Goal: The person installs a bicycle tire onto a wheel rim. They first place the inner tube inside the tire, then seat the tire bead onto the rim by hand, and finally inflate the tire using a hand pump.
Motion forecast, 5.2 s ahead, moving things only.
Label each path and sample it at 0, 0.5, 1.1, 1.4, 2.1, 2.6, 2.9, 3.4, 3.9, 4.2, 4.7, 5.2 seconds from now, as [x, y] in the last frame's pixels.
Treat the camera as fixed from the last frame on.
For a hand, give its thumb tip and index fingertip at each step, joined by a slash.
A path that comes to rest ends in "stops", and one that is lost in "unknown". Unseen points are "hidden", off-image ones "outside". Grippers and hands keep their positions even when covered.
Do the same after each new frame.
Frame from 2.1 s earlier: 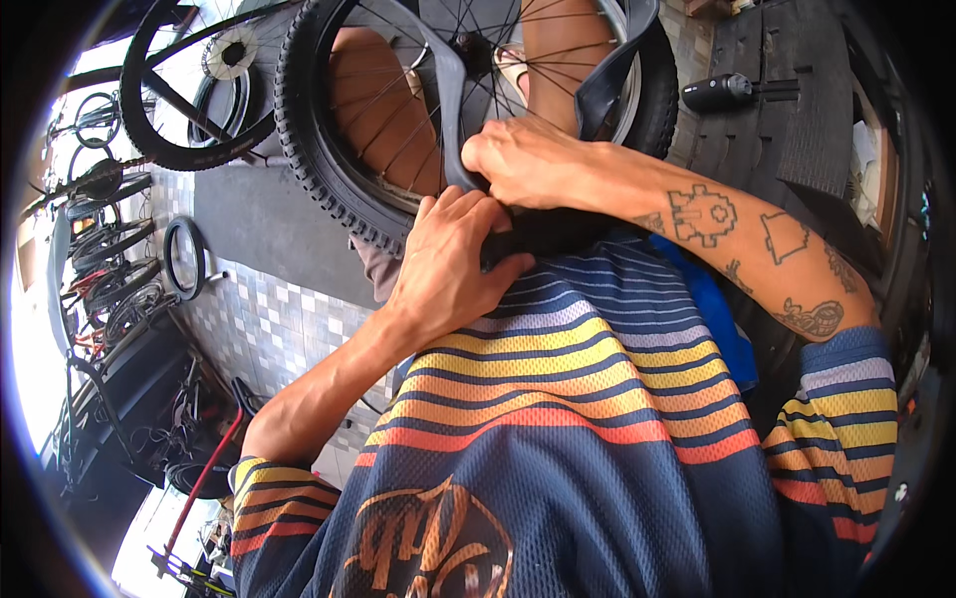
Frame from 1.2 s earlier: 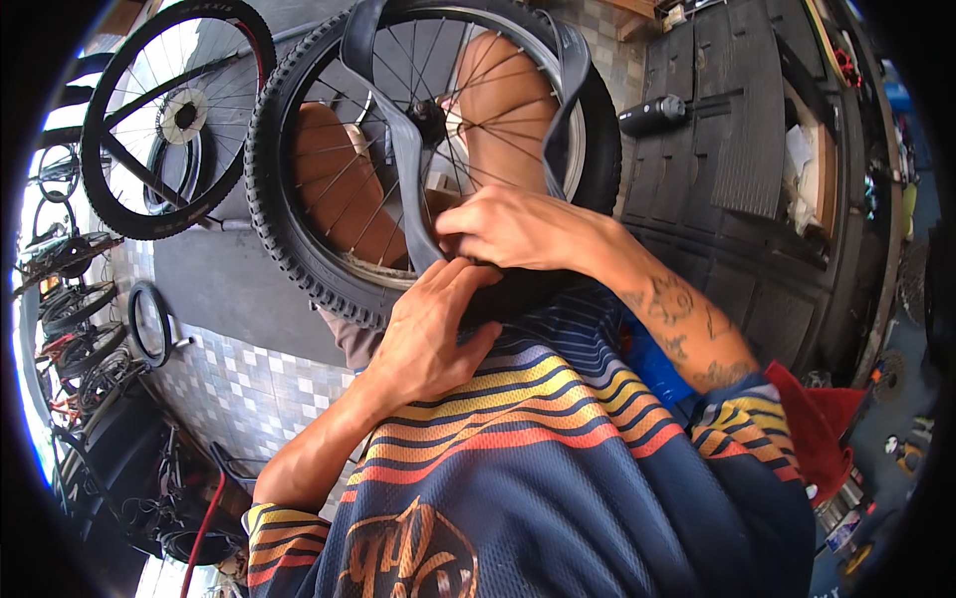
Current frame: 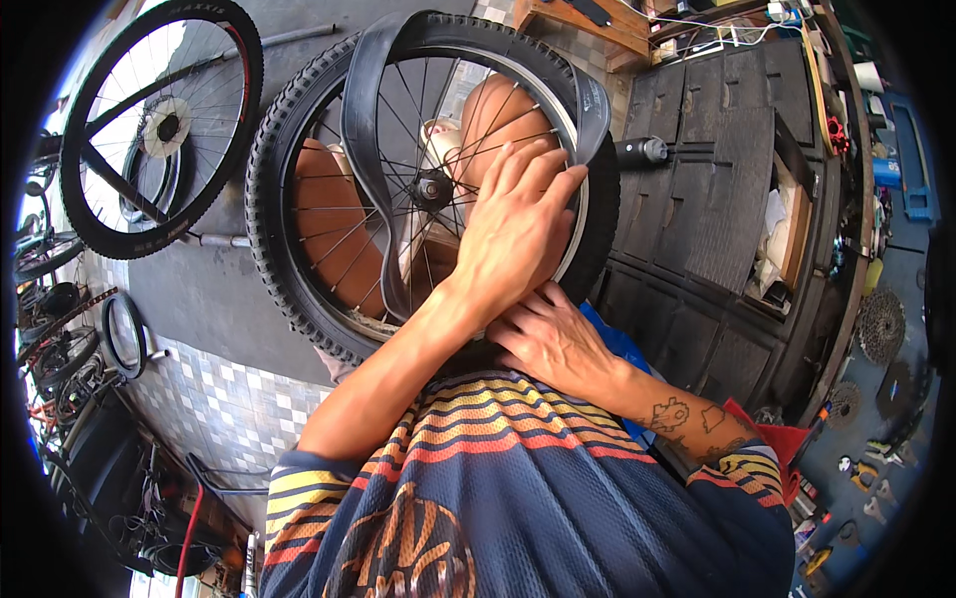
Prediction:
spoked bicycle wheel with knobby black tire: [430, 190] [430, 194] [427, 196] [420, 193] [433, 200] [437, 216] [435, 220] [435, 210] stops
flat dark gray inner tube: [373, 187] [364, 194] [352, 183] [337, 153] [367, 253] [340, 253] [329, 261] [328, 255] [326, 257] [328, 260] [347, 258] [342, 258]
left hand: [561, 217]/[585, 169] [556, 225]/[570, 176] [552, 223]/[572, 179] [362, 186]/[337, 140] [374, 395]/[382, 366] [386, 404]/[385, 393] [391, 406]/[387, 397] [393, 393]/[397, 374] [337, 322]/[305, 322] [350, 347]/[320, 337] [369, 345]/[353, 345] [374, 353]/[359, 353]
right hand: [502, 353]/[494, 331] [518, 346]/[537, 325] [558, 229]/[577, 220] [557, 236]/[590, 235] [552, 358]/[549, 328] [550, 368]/[553, 348] [549, 366]/[539, 355] [510, 345]/[524, 325] [564, 275]/[598, 264] [560, 275]/[592, 264] [574, 264]/[578, 249] [580, 211]/[588, 196]

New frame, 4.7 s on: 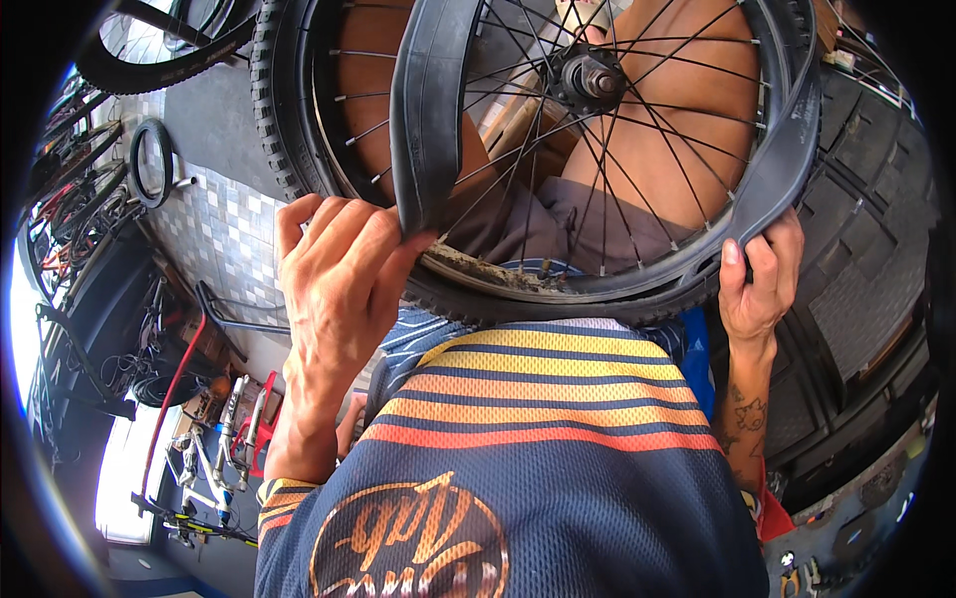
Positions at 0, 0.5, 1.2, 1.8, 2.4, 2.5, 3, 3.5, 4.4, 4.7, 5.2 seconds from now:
spoked bicycle wheel with knobby black tire: [590, 81] [590, 79] [592, 67] [582, 69] [590, 66] [595, 72] [596, 62] [595, 62] [601, 45] [608, 47] [585, 44]
flat dark gray inner tube: [427, 105] [421, 102] [416, 98] [406, 123] [410, 113] [414, 118] [432, 100] [407, 85] [391, 101] [400, 104] [418, 82]
left hand: [426, 237]/[402, 233] [429, 249]/[407, 245] [402, 212]/[390, 203] [525, 295]/[527, 271] [462, 259]/[462, 233] [394, 220]/[366, 197] [393, 192]/[387, 177] [376, 156]/[367, 153] [396, 196]/[381, 177] [416, 208]/[403, 184] [394, 178]/[385, 161]
right hand: [723, 236]/[737, 223] [759, 181]/[777, 172] [680, 270]/[666, 242] [678, 282]/[665, 271] [686, 282]/[672, 261] [682, 280]/[672, 261] [677, 268]/[673, 259] [652, 298]/[639, 274] [708, 222]/[709, 219] [721, 207]/[719, 207] [686, 249]/[672, 233]

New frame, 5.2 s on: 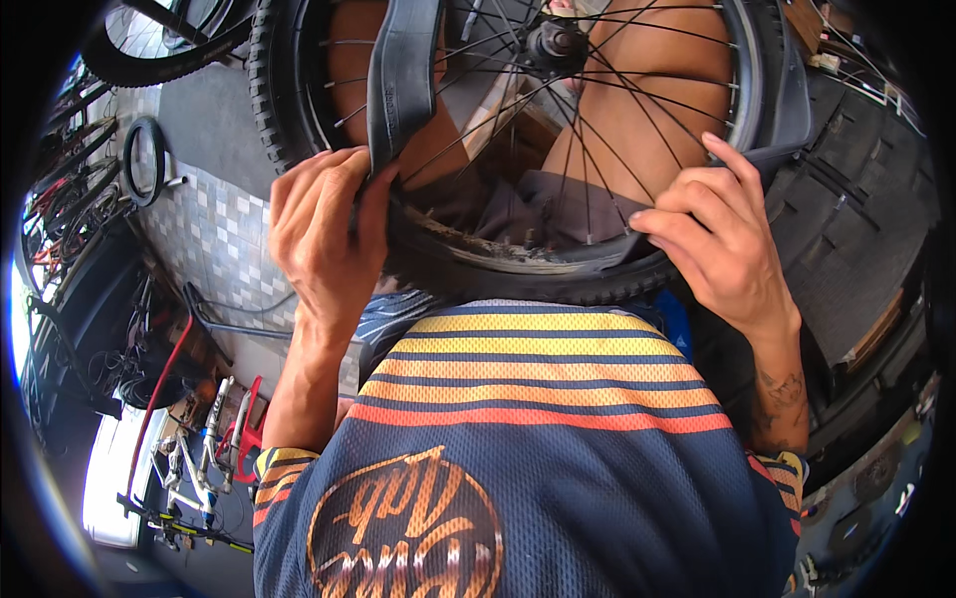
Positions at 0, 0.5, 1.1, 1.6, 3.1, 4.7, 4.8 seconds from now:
spoked bicycle wheel with knobby black tire: [556, 46] [525, 52] [544, 59] [530, 62] [528, 69] [536, 87] [537, 86]
flat dark gray inner tube: [402, 82] [359, 81] [375, 81] [367, 79] [286, 86] [286, 25] [285, 23]
left hand: [377, 172]/[369, 155] [614, 270]/[618, 245] [620, 273]/[619, 257] [655, 222]/[653, 215] [694, 209]/[707, 186] [742, 98]/[761, 91] [757, 103]/[775, 96]
right hand: [656, 238]/[642, 223] [695, 222]/[740, 197] [685, 244]/[762, 197] [676, 247]/[758, 199] [745, 166]/[793, 121] [740, 180]/[790, 137] [742, 181]/[791, 139]

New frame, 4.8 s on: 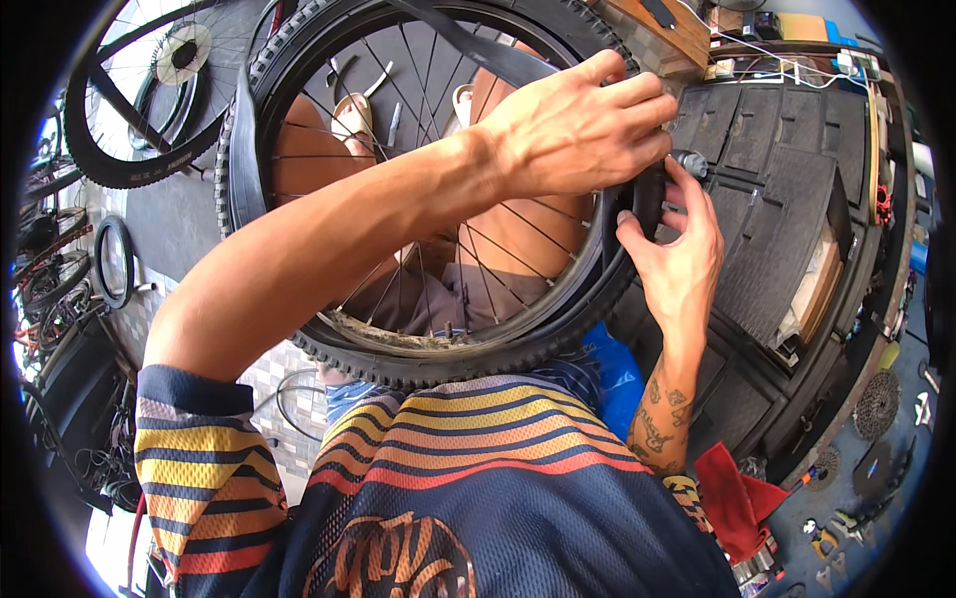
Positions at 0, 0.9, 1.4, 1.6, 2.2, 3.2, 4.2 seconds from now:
flat dark gray inner tube: [246, 157] [239, 129] [236, 183] [233, 184] [267, 250] [254, 92] [248, 98]
left hand: [617, 148]/[631, 135] [652, 115]/[678, 87] [586, 313]/[593, 294] [586, 274]/[595, 259] [448, 28]/outside [545, 35]/outside [518, 36]/[526, 16]
right hand: [625, 217]/[665, 163] [626, 222]/[664, 157] [632, 228]/[669, 157] [630, 225]/[668, 155] [629, 141]/[667, 111] [588, 47]/[611, 24] [586, 34]/[597, 3]

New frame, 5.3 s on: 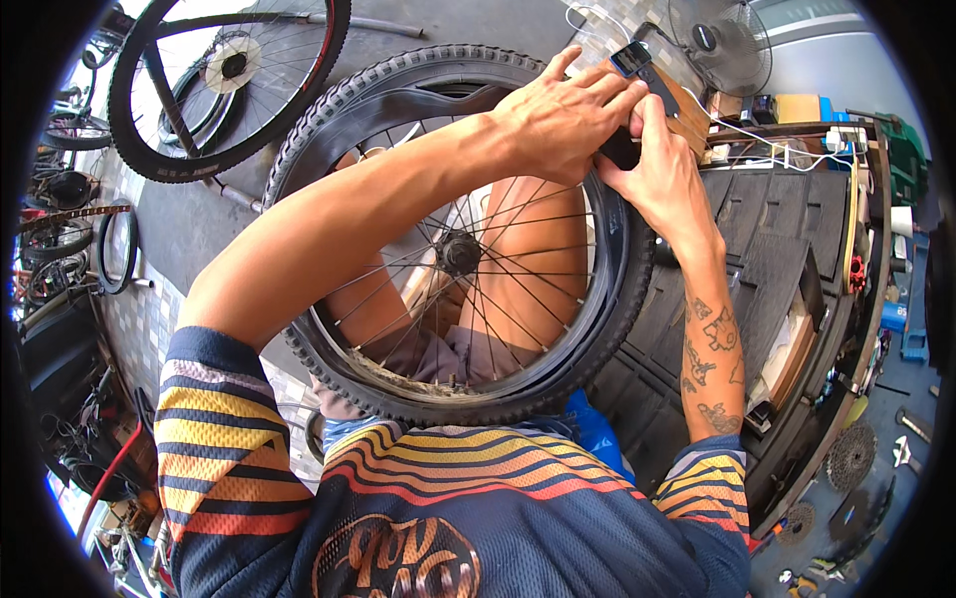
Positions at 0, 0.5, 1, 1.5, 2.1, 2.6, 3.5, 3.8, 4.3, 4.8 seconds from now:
flat dark gray inner tube: [311, 157] [315, 152] [301, 178] [289, 237] [287, 232] [291, 284] [300, 291] [292, 250] [314, 219] [308, 224]
left hand: [590, 149]/[645, 84] [596, 186]/[661, 105] [577, 176]/[607, 109] [380, 102]/[358, 67] [421, 110]/[386, 55] [383, 95]/[379, 51] [336, 129]/[347, 75] [274, 189]/[269, 156] [305, 221]/[273, 168] [277, 202]/[266, 146]
right hand: [598, 155]/[635, 111] [639, 154]/[654, 125] [610, 178]/[626, 153] [488, 108]/[500, 48] [473, 83]/[488, 39] [463, 78]/[470, 33] [476, 66]/[471, 45] [390, 128]/[411, 124] [316, 160]/[351, 160] [313, 172]/[328, 157]

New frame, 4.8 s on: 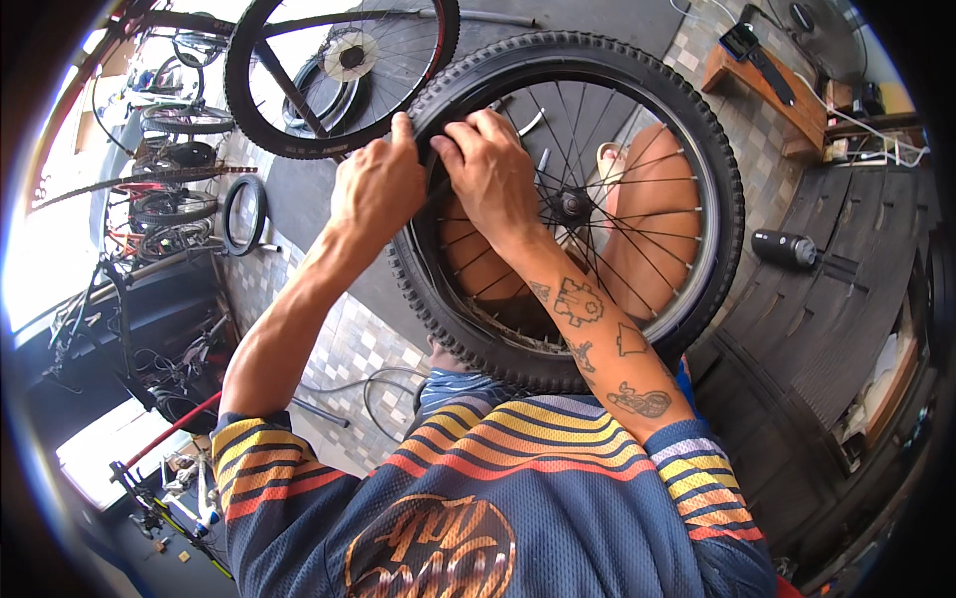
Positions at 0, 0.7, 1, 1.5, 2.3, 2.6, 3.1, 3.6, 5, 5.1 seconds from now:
spoked bicycle wheel with knobby black tire: [571, 206] [566, 210] [573, 211] [573, 212] [572, 213] [571, 214] [574, 218] [574, 214] [582, 187] [583, 187]
flat dark gray inner tube: [433, 187] [418, 228] [421, 241] [414, 238] hidden hidden hidden hidden hidden hidden
left hand: [404, 167]/[392, 119] [398, 182]/[389, 127] [402, 180]/[395, 124] [403, 183]/[393, 128] [398, 187]/[389, 134] [400, 190]/[388, 137] [418, 194]/[395, 137] [403, 158]/[419, 174] [404, 164]/[419, 181] [402, 167]/[418, 183]
right hand: [437, 140]/[451, 127] [434, 226]/[429, 191] [438, 286]/[434, 276] [443, 283]/[430, 260] [425, 269]/[414, 208] [427, 247]/[430, 176] [478, 194]/[489, 142] [706, 165]/[721, 163] [600, 260]/[599, 247] [599, 263]/[594, 243]

